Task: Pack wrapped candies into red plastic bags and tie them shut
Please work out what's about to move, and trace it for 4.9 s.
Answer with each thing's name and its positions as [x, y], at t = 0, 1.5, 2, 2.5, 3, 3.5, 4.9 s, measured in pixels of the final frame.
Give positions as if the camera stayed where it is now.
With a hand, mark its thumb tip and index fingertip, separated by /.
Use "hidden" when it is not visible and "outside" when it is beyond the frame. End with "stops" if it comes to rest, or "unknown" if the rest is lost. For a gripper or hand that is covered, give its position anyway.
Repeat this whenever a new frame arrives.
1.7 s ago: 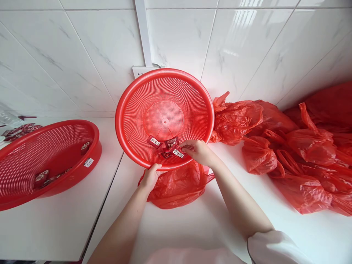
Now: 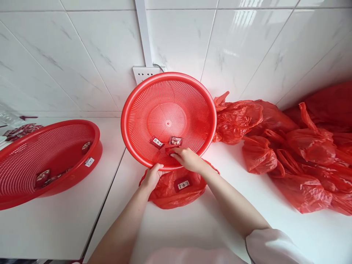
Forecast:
large red plastic colander: [168, 122] hidden [187, 124] [177, 122] [167, 119] stops
dark red wrapped candy: [171, 152] [170, 185] stops
red candy with white label: [157, 143] hidden [166, 153] [170, 157] [176, 153] [194, 191] [194, 191]
red and gold wrapped candy: [175, 142] hidden [185, 147] [179, 145] [174, 142] [175, 143] [179, 151]
right hand: [172, 155]/[168, 154] [171, 156]/[167, 147] [167, 160]/[165, 148] [172, 162]/[167, 150] [180, 158]/[171, 144] [183, 158]/[176, 153] [181, 146]/[177, 148]

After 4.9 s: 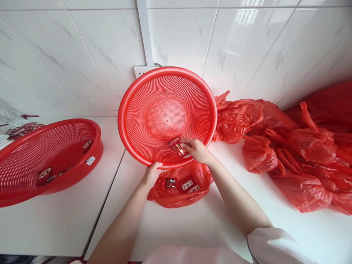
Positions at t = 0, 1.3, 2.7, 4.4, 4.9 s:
large red plastic colander: [167, 118] [170, 119] [158, 120] [60, 197] [17, 212]
red and gold wrapped candy: [179, 150] [183, 183] stops
red candy with white emblem: [174, 142] [176, 150] [184, 197] stops
right hand: [181, 145]/[177, 147] [179, 150]/[175, 151] [190, 157]/[182, 155] [174, 178]/[173, 165] [91, 204]/[94, 187]

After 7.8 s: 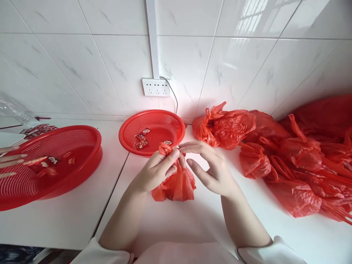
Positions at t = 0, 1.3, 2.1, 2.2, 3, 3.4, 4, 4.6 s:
red plastic bag: [175, 178] [177, 169] [178, 156] [178, 155] [186, 164] [185, 168] [307, 154] [304, 150]
left hand: [182, 152]/[183, 169] [172, 154]/[178, 152] [157, 152]/[151, 159] [153, 153]/[146, 159] [161, 158]/[158, 156] [159, 154]/[156, 155] stops
right hand: [192, 161]/[181, 154] [181, 154]/[175, 140] [220, 127]/[213, 153] [226, 126]/[219, 149] [194, 155]/[194, 143] [200, 168]/[195, 170] [306, 148]/[317, 140] [226, 135]/[236, 126]

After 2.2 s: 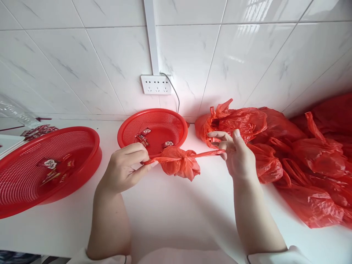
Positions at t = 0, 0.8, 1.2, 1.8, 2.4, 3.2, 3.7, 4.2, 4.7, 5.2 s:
red plastic bag: [180, 163] [189, 171] [188, 174] [332, 160] [330, 158] stops
red plastic bag: [243, 124] [243, 124] [243, 124] [243, 124] [242, 124] [249, 124] [248, 124] [262, 121] [235, 128] [238, 127]
bundle of red plastic bags: [212, 125] [212, 125] [212, 125] [212, 125] [212, 125] [212, 125] [212, 125] [212, 125] [209, 139] [218, 142]
left hand: [151, 161]/[143, 169] [161, 165]/[158, 161] [160, 160]/[156, 159] [162, 158]/[160, 157] [161, 158]/[159, 158] [162, 158]/[158, 157] [162, 157]/[158, 157] [163, 156]/[159, 156] [220, 158]/[222, 144] unknown
right hand: [236, 129]/[227, 156] [198, 160]/[198, 147] [204, 173]/[198, 175] [330, 154]/[344, 143] [232, 136]/[245, 126] [249, 133]/[250, 134] [252, 132]/[258, 144] [291, 129]/[274, 121] [264, 127]/[240, 121] [252, 136]/[237, 126]

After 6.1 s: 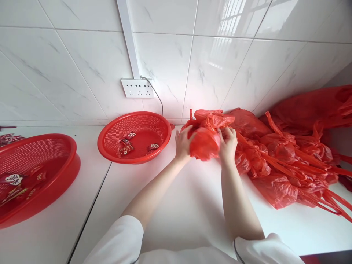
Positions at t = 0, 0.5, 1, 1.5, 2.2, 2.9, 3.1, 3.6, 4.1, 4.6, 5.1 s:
red plastic bag: [206, 138] [202, 146] [194, 165] [168, 192] [173, 186] [164, 190] [163, 193] [162, 195] [161, 193] [162, 187] [155, 191]
bundle of red plastic bags: [208, 125] [204, 124] [200, 133] stops

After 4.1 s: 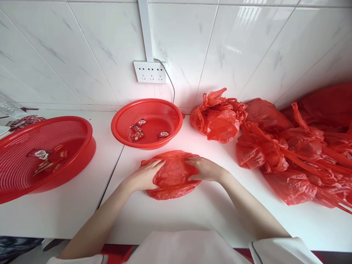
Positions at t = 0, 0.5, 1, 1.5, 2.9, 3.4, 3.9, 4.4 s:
red plastic colander: [147, 124] [147, 124] [147, 124] [146, 120] [181, 117] [166, 111] [145, 106] [153, 108]
red candy with white emblem: [163, 134] [163, 134] [163, 134] [164, 131] [184, 142] [183, 143] [176, 153] [173, 168]
left hand: [160, 187]/[166, 161] [162, 166]/[159, 164] [147, 138]/[163, 149] [154, 153]/[158, 151] [167, 168]/[169, 165] [161, 161]/[166, 157] [155, 156]/[160, 151] [158, 158]/[161, 152]
right hand: [189, 177]/[184, 162] [191, 182]/[186, 157] [187, 158]/[181, 153] [182, 152]/[175, 149] [185, 146]/[184, 140] [180, 144]/[180, 144] [178, 152]/[173, 154] [178, 165]/[172, 165]

